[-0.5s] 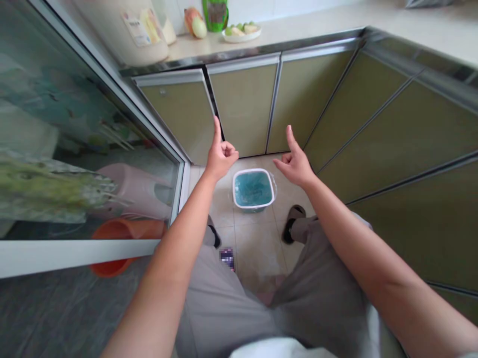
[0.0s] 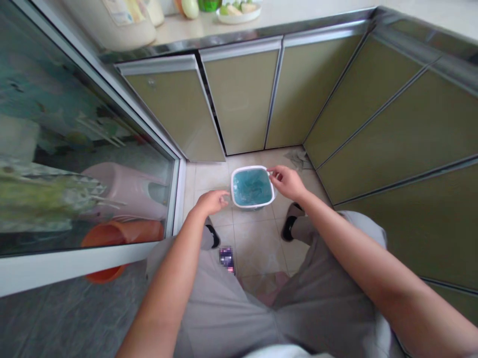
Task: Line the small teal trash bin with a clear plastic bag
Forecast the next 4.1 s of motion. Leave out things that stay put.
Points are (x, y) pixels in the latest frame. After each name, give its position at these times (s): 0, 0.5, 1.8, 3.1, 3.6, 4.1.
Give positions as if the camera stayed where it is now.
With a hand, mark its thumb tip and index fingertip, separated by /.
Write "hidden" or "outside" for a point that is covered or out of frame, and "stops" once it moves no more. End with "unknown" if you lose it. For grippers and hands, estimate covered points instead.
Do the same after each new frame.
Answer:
white hinged bin rim: (252, 187) (253, 187) (247, 174) (248, 150) stops
left hand: (230, 198)/(231, 191) (236, 216)/(237, 208) (238, 220)/(238, 205) unknown
right hand: (271, 177)/(267, 172) (263, 207)/(259, 206) (268, 177)/(263, 175) (276, 184)/(275, 186) (276, 180)/(275, 185) (278, 184)/(281, 190)

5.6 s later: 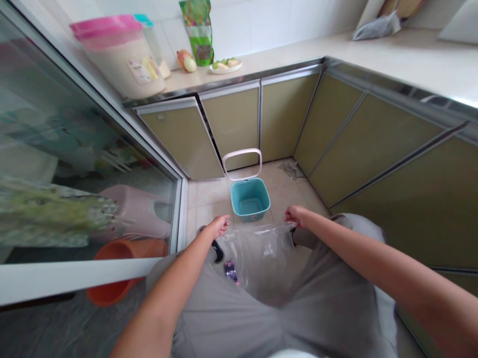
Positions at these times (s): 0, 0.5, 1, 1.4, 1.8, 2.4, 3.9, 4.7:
clear plastic bag: (259, 257) (260, 248) (258, 237) stops
white hinged bin rim: (243, 165) (243, 165) (243, 165) (243, 165) (249, 189) (249, 195) stops
left hand: (231, 215)/(230, 218) (229, 209)/(229, 211) (232, 207)/(224, 203) (230, 207)/(230, 205) (231, 208)/(230, 205) (240, 202)/(234, 209) (200, 150)/(216, 171) (227, 212)/(227, 207)
right hand: (284, 210)/(285, 212) (285, 205)/(286, 207) (275, 183)/(280, 177) (263, 163)/(260, 152) (268, 194)/(267, 191) (272, 215)/(278, 225) (320, 126)/(303, 165) (265, 204)/(266, 206)

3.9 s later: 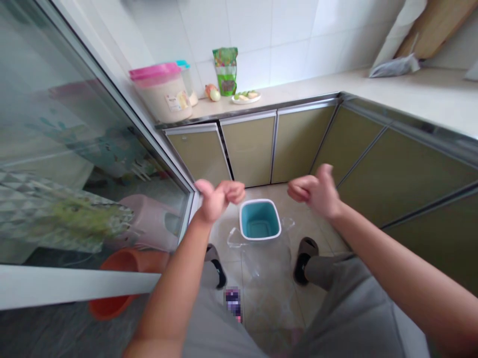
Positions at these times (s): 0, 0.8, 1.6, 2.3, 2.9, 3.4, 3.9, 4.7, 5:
clear plastic bag: (264, 261) (264, 261) (264, 261) (264, 261) (264, 261) (264, 261) (264, 257) (263, 270) (264, 279)
white hinged bin rim: (260, 220) (260, 220) (258, 216) (253, 195) (253, 183) stops
left hand: (216, 174)/(228, 193) (234, 231)/(234, 226) (235, 235)/(236, 229) (236, 230)/(238, 226) (235, 230)/(238, 226) (235, 231)/(239, 226) (238, 228)/(238, 227) (237, 250)/(232, 248) (239, 251)/(228, 256)
right hand: (336, 170)/(318, 201) (274, 228)/(274, 230) (277, 233)/(270, 230) (272, 191)/(267, 190) (269, 177)/(265, 171) (270, 182)/(266, 168) (283, 211)/(287, 213) (292, 238)/(295, 242) (299, 243)/(297, 249)

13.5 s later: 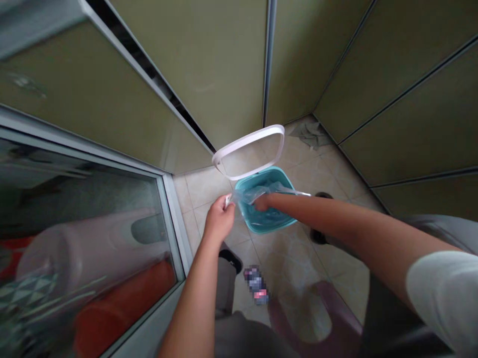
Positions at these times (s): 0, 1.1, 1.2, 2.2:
left hand: (235, 203)/(234, 195) (236, 200)/(236, 201) (235, 199)/(235, 201) (233, 183)/(234, 185)
right hand: (257, 209)/(253, 208) (280, 172)/(283, 167) (281, 170)/(284, 169) (289, 167)/(294, 168)

